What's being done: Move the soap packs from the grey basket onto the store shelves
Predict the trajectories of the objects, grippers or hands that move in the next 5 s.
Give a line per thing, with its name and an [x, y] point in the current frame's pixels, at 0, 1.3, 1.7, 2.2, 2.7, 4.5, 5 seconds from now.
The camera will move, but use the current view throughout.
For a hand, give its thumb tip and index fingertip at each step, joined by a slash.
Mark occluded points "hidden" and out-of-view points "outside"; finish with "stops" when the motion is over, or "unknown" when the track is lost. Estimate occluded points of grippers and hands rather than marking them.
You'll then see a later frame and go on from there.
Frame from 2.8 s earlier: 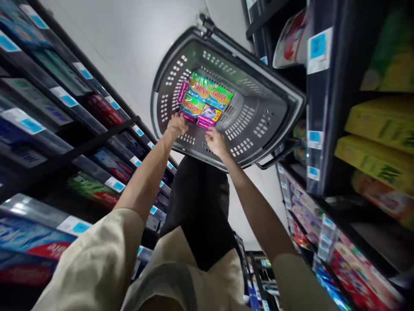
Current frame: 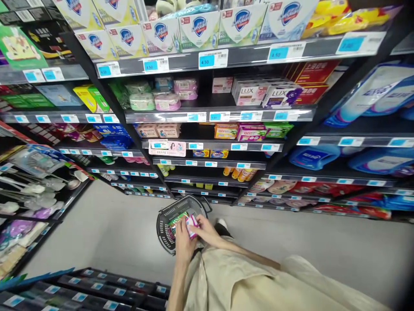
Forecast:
pink soap pack: [192, 226] [204, 215] [210, 211] [212, 214] [230, 167] [239, 115] hidden
left hand: [192, 236]/[186, 218] [200, 197]/[206, 197] [203, 209]/[203, 208] [206, 207]/[209, 211] [211, 210]/[215, 209] [230, 204]/[229, 202] [228, 204]/[231, 206]

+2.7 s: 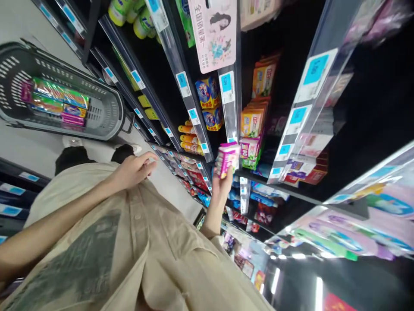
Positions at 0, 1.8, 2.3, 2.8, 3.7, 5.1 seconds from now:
pink soap pack: [228, 160] [277, 129] hidden hidden hidden hidden
left hand: [158, 165]/[159, 162] [168, 162]/[169, 160] [167, 160]/[165, 161] [156, 162]/[153, 161] [94, 167]/[96, 161] [95, 162]/[95, 156]
right hand: [228, 166]/[226, 161] [274, 131]/[269, 134] unknown

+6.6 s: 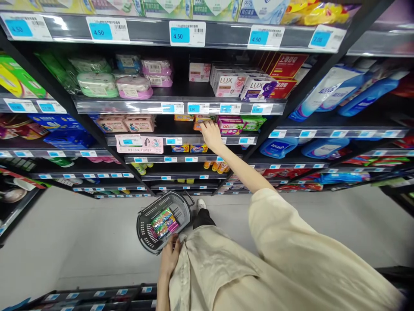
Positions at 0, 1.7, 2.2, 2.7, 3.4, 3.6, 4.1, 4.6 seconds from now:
orange soap pack: [203, 124] [185, 119] stops
left hand: [178, 239]/[179, 236] [169, 255]/[172, 251] [178, 236]/[180, 238] [199, 233]/[198, 238] [192, 238]/[186, 244] [189, 240]/[185, 244] stops
right hand: [205, 129]/[199, 125] [190, 126]/[188, 114] [189, 204]/[182, 210] unknown

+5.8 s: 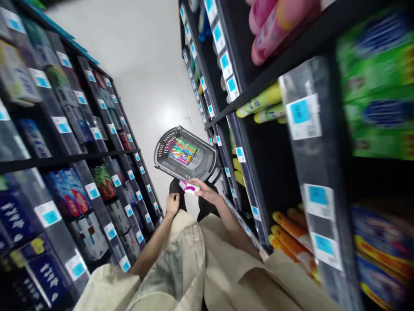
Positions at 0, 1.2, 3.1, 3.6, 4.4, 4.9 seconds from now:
pink soap pack: [190, 187] [214, 296] hidden hidden hidden hidden
left hand: [180, 192]/[180, 193] outside/[211, 280] [249, 304]/[245, 285] [221, 265]/[222, 255] [190, 215]/[193, 213] [167, 193]/[168, 186]
right hand: [194, 194]/[189, 183] outside/[218, 297] unknown

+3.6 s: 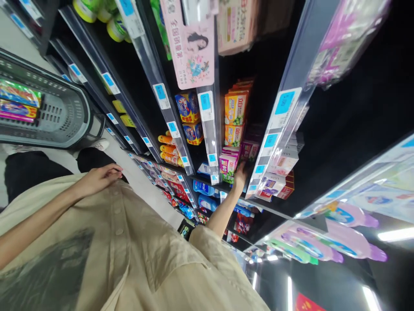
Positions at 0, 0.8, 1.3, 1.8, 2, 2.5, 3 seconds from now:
pink soap pack: [18, 117] [18, 117] [18, 117] [18, 117] [18, 117] [16, 114] [32, 121]
left hand: [122, 174]/[123, 173] [71, 164]/[75, 162] outside outside outside outside outside

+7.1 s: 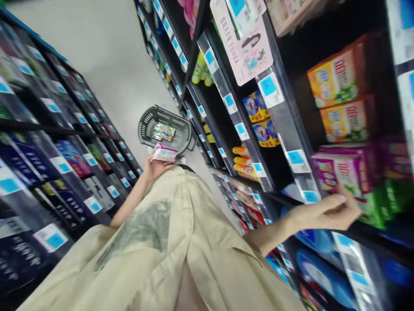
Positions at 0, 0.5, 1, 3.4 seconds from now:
pink soap pack: [164, 155] [223, 154] [235, 163] [387, 166]
left hand: [155, 154]/[169, 154] [218, 172]/[222, 143] [223, 184]/[251, 152] [205, 193]/[214, 189]
right hand: [347, 201]/[339, 188] [225, 168]/[230, 148] [233, 172]/[233, 158] outside

